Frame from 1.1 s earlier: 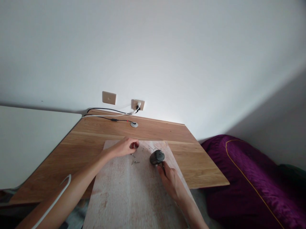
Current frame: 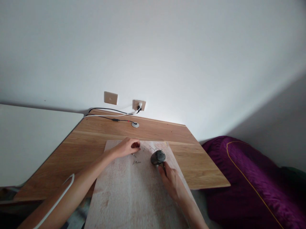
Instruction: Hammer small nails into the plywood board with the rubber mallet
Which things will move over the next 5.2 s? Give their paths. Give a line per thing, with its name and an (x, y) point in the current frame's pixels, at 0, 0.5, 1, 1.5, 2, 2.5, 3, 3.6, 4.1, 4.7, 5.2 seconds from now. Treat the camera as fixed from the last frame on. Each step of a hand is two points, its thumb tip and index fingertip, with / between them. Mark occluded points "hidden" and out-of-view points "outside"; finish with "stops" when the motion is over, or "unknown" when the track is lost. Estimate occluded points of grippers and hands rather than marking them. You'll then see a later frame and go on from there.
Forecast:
black rubber mallet: (158, 158) (158, 157) (158, 158) (158, 158) (158, 158) (158, 158) (151, 147) (147, 149) (149, 145) (149, 154) (144, 146)
left hand: (139, 149)/(138, 149) (139, 150)/(138, 150) (140, 150)/(139, 147) (139, 149)/(138, 150) (140, 150)/(138, 150) (139, 149)/(140, 152) (139, 150)/(139, 150) (137, 150)/(138, 151) (138, 153)/(141, 148) (139, 151)/(138, 151) (140, 157)/(142, 149)
right hand: (160, 165)/(157, 168) (160, 165)/(157, 167) (160, 165)/(157, 168) (160, 165)/(157, 168) (160, 165)/(157, 168) (160, 165)/(156, 167) (153, 154)/(152, 161) (149, 156)/(147, 162) (149, 152)/(148, 158) (151, 160)/(152, 167) (145, 153)/(145, 159)

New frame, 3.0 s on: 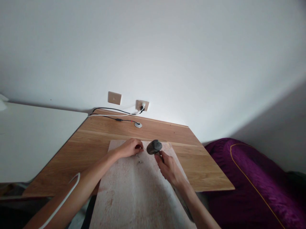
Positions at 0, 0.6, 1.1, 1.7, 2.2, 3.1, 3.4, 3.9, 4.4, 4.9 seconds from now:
black rubber mallet: (154, 148) (150, 149) (152, 145) (152, 155) (148, 147) (148, 147) (157, 155) (158, 160) stops
left hand: (142, 151)/(142, 150) (141, 150)/(141, 151) (141, 153)/(144, 148) (142, 151)/(141, 151) (144, 157)/(145, 149) (144, 160)/(146, 148) (145, 158)/(145, 148) (144, 156)/(145, 148) (142, 159)/(138, 150) (139, 161)/(137, 155)
right hand: (156, 155)/(156, 161) (152, 156)/(151, 162) (153, 152)/(152, 158) (155, 161)/(155, 168) (149, 153)/(148, 159) (149, 153)/(149, 159) (157, 163)/(157, 168) (160, 169)/(158, 172) stops

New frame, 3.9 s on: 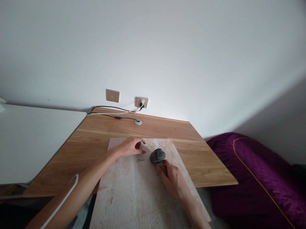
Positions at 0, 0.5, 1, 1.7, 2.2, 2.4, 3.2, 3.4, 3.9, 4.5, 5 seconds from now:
left hand: (144, 153)/(145, 145) (141, 157)/(137, 148) (139, 158)/(137, 153) (138, 144)/(137, 145) (134, 148)/(136, 148) (134, 149)/(136, 148) (134, 148)/(137, 147) (134, 148)/(137, 147) (135, 148)/(138, 147) (139, 148)/(138, 146) (139, 149)/(137, 147)

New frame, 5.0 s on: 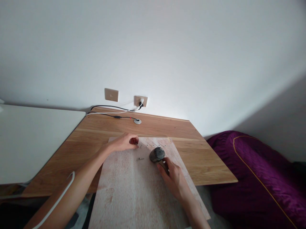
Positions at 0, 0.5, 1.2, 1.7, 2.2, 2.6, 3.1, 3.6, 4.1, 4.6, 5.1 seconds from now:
black rubber mallet: (157, 155) (157, 155) (157, 156) (157, 155) (157, 155) (157, 155) (157, 155) (148, 140) (145, 139) (142, 140) (146, 140)
right hand: (160, 164)/(160, 167) (160, 164)/(159, 166) (160, 165)/(160, 167) (160, 164)/(160, 166) (160, 164)/(159, 166) (160, 164)/(159, 166) (160, 164)/(160, 169) (150, 148)/(150, 153) (146, 147)/(146, 151) (145, 148)/(144, 151) (149, 148)/(149, 152)

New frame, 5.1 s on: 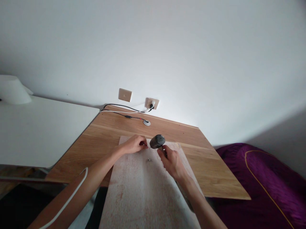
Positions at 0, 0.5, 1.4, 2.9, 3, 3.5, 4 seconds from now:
black rubber mallet: (157, 142) (153, 142) (157, 140) (162, 154) stops
left hand: (146, 147)/(146, 148) (148, 151)/(147, 146) (147, 148)/(146, 148) (148, 159)/(149, 157) (148, 159)/(149, 158) (148, 157)/(149, 157) (147, 154)/(147, 155)
right hand: (159, 150)/(159, 154) (155, 150)/(154, 154) (158, 149)/(157, 152) (165, 162)/(163, 165) stops

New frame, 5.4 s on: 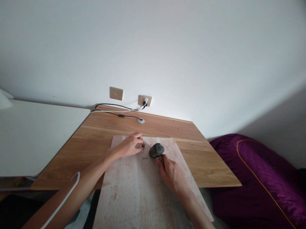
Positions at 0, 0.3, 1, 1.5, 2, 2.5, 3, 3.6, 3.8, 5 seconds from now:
black rubber mallet: (157, 151) (157, 151) (157, 151) (157, 151) (157, 151) (157, 151) (156, 151) (157, 151) (153, 148) (140, 141)
small metal nail: (144, 147) (144, 147) (144, 145) (140, 146) (141, 149) (141, 150) (140, 151) (134, 145) (135, 145) hidden
left hand: (143, 148)/(142, 149) (142, 147)/(142, 149) (142, 145)/(143, 146) (139, 146)/(141, 146) (140, 148)/(140, 150) (139, 151)/(141, 151) (139, 152)/(140, 153) (132, 146)/(135, 146) (132, 146)/(136, 144) (131, 146)/(139, 136)
right hand: (159, 160)/(158, 162) (159, 160)/(158, 161) (159, 160)/(158, 161) (159, 160)/(158, 163) (159, 159)/(158, 162) (159, 159)/(158, 162) (159, 160)/(158, 163) (159, 159)/(159, 163) (155, 155)/(155, 160) (143, 148)/(142, 152)

